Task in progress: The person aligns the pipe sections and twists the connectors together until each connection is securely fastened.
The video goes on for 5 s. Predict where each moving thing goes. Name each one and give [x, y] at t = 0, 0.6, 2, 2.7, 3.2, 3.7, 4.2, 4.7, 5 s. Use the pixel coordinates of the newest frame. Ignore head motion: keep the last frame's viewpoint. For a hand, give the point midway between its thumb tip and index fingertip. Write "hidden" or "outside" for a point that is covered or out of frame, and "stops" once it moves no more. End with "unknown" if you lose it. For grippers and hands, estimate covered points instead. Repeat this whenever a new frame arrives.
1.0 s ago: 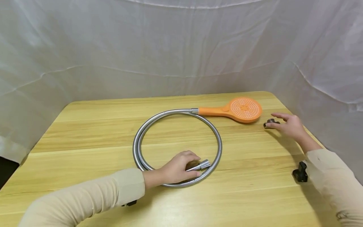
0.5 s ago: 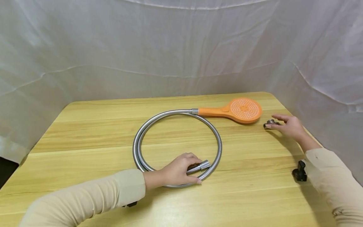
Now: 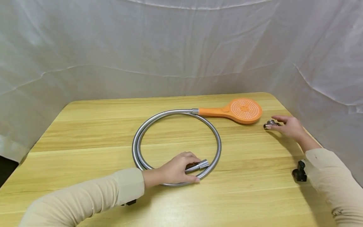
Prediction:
small metal valve fitting: [271, 125] [271, 124] [271, 121] [270, 123] [271, 125] [270, 127] [268, 127] [265, 129] [261, 130]
right hand: [270, 122] [269, 121] [269, 120] [269, 122] [269, 125] [269, 126] [268, 126] [265, 128] [260, 130]

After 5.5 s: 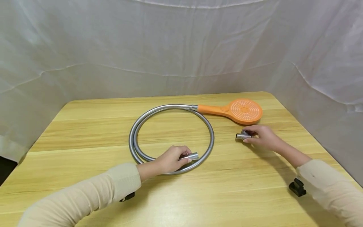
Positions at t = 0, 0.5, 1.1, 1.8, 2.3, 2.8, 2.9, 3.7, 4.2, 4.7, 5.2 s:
small metal valve fitting: [244, 136] [237, 139] [229, 141] [223, 141] [218, 141] [217, 142] [216, 142] [208, 144] [207, 146] stops
right hand: [244, 135] [237, 139] [229, 140] [222, 140] [218, 140] [216, 141] [216, 141] [208, 144] [206, 145] [204, 146] [203, 147]

